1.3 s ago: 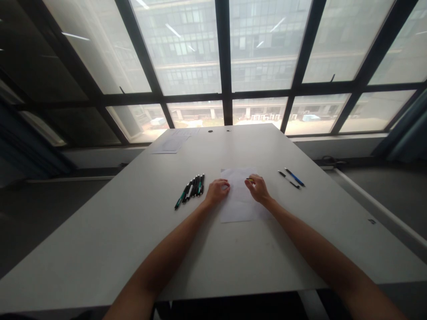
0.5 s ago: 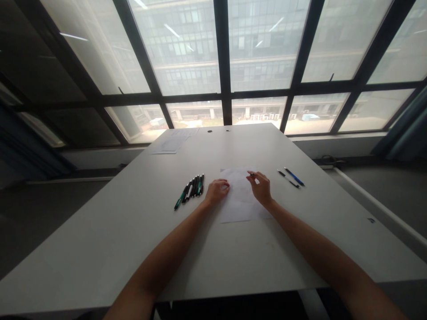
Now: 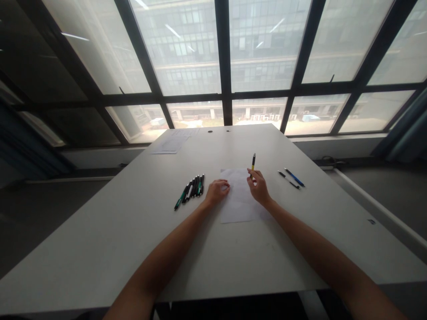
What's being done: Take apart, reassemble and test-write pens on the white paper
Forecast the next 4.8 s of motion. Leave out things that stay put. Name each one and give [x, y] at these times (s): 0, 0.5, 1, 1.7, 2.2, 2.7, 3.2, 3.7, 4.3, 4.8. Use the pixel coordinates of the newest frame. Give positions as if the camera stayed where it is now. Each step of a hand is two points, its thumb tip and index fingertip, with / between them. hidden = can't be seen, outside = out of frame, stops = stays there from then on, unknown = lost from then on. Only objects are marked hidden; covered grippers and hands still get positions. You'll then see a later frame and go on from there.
yellow and black pen: [253, 167] [277, 168] [284, 176] [287, 173] [287, 173] [290, 178] stops
left hand: [228, 189]/[230, 187] [228, 189]/[230, 187] [228, 189]/[230, 187] [228, 188]/[230, 187] [228, 188]/[229, 187] [227, 187]/[229, 186] [227, 187]/[229, 186] [220, 182]/[223, 178] [187, 187]/[187, 182] [188, 189]/[187, 186]
right hand: [251, 179]/[247, 170] [278, 173]/[279, 174] [285, 182]/[288, 178] [289, 177]/[292, 175] [288, 175]/[293, 172] [263, 176]/[259, 173] [256, 187]/[252, 186] [260, 181]/[256, 180] stops

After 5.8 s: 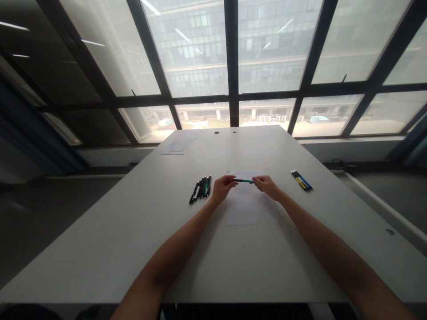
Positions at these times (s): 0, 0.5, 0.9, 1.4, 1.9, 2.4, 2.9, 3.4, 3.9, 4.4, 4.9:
left hand: [237, 182]/[235, 179] [235, 184]/[235, 184] [235, 184]/[234, 191] [236, 185]/[236, 183] [236, 185]/[236, 185] [238, 186]/[237, 187] [238, 187]/[238, 184] [239, 188]/[239, 185] [238, 188]/[238, 183] [238, 186]/[237, 190] [239, 188]/[238, 188]
right hand: [253, 178]/[252, 185] [253, 182]/[252, 188] [253, 185]/[253, 189] [254, 183]/[254, 187] [251, 187]/[251, 188] stops

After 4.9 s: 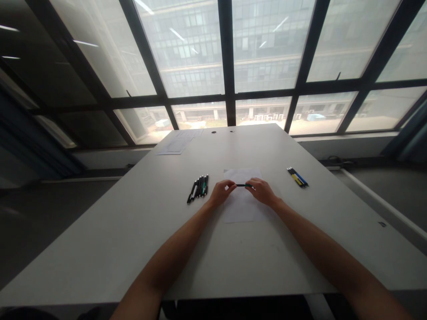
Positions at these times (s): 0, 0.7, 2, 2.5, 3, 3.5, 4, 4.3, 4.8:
left hand: [236, 186]/[235, 186] [233, 182]/[233, 182] stops
right hand: [246, 187]/[246, 187] [248, 185]/[249, 179] [257, 175]/[258, 183] [256, 176]/[254, 178] [257, 176]/[256, 181] [257, 175]/[258, 183] stops

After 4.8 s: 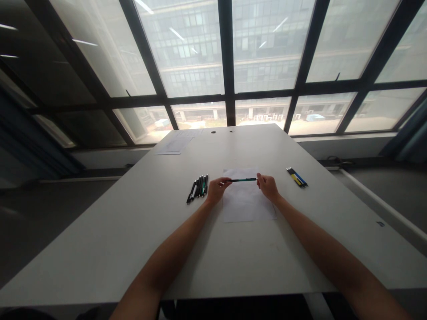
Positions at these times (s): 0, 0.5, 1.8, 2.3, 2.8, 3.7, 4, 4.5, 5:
green pen with black grip: [245, 180] [242, 185] [243, 184] [243, 184] [243, 184] [248, 182] [251, 181] [257, 181] [260, 180]
thin ink refill: hidden hidden hidden hidden hidden [237, 183] [239, 182] [243, 182] [245, 185]
right hand: [258, 174]/[259, 185] [243, 187]/[243, 186] [245, 187]/[245, 187] [245, 187]/[245, 187] [246, 187]/[246, 187] [250, 184]/[249, 183] [253, 182]/[252, 181] [262, 181]/[259, 180] [268, 180]/[262, 179]

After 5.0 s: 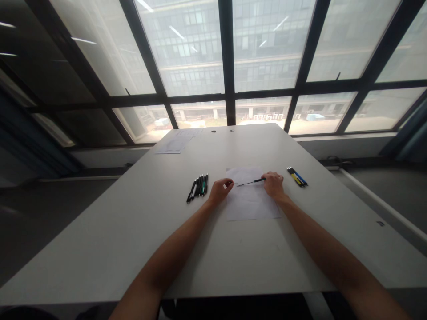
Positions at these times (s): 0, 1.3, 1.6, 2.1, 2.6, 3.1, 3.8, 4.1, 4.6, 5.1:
thin ink refill: [246, 184] [245, 184] [243, 183] [241, 184] [235, 183] stops
left hand: [233, 184]/[233, 184] [233, 185]/[234, 186] [234, 185]/[234, 181] [234, 185]/[234, 187] [230, 184]/[230, 183] [230, 184]/[230, 183] [218, 173]/[223, 174] [217, 175]/[222, 175] [227, 182]/[230, 180] [236, 189]/[236, 185]
right hand: [268, 179]/[262, 179] [266, 179]/[261, 178] [264, 180]/[260, 178] [260, 181]/[257, 179] [265, 180]/[260, 179] [266, 182]/[260, 179] [288, 172]/[285, 168] [285, 173]/[282, 169] [280, 172]/[278, 168] [266, 174]/[263, 172]

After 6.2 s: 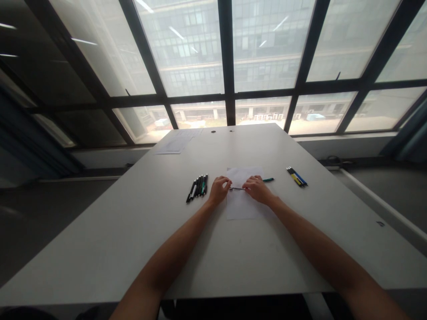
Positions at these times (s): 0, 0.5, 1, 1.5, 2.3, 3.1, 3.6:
thin ink refill: [238, 188] [242, 179] [245, 181] [247, 179] [244, 182] [241, 184] [240, 183]
left hand: [231, 182]/[232, 184] [226, 180]/[227, 173] [235, 190]/[236, 186] [237, 190]/[238, 188] [231, 183]/[232, 184] [233, 185]/[235, 185] [229, 180]/[230, 175]
right hand: [246, 189]/[243, 190] [254, 184]/[246, 181] [254, 180]/[252, 182] [258, 179]/[255, 181] [253, 181]/[251, 183] [249, 184]/[247, 185] [249, 183]/[247, 185]

